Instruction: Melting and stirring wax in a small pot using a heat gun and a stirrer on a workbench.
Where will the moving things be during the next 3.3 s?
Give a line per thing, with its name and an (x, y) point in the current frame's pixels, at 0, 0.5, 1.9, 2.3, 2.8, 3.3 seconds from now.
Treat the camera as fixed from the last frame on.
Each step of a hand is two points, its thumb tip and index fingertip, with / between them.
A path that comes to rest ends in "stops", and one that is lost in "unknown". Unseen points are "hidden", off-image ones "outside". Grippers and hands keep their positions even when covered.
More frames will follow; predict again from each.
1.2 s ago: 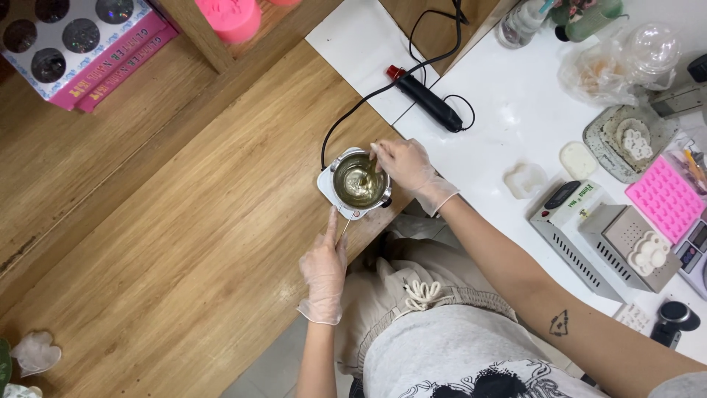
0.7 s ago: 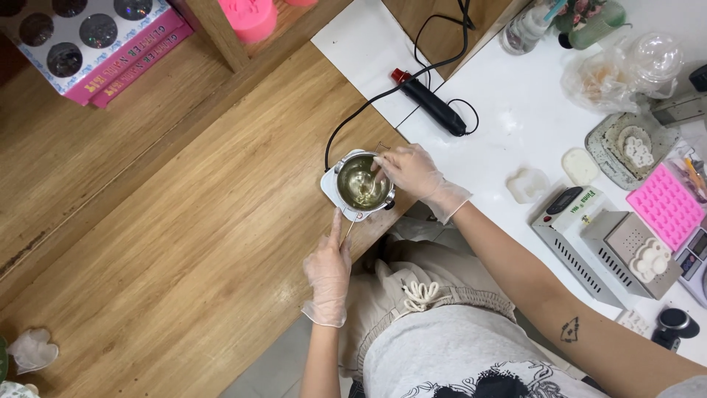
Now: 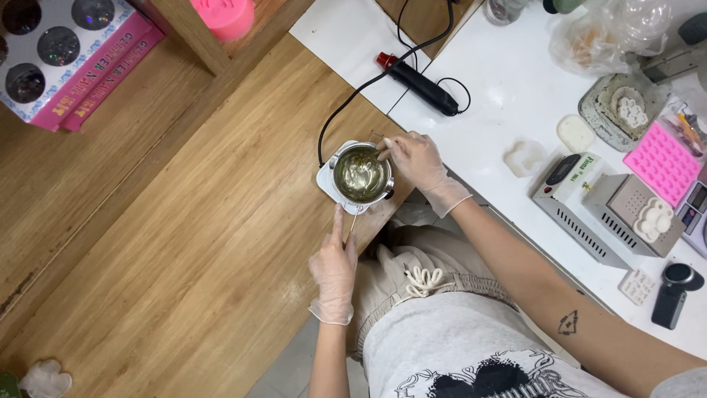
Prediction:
left hand: (356, 235)/(342, 204) (350, 235)/(338, 202) (345, 226)/(339, 193) (344, 224)/(340, 190) (336, 224)/(333, 188) (338, 221)/(334, 184)

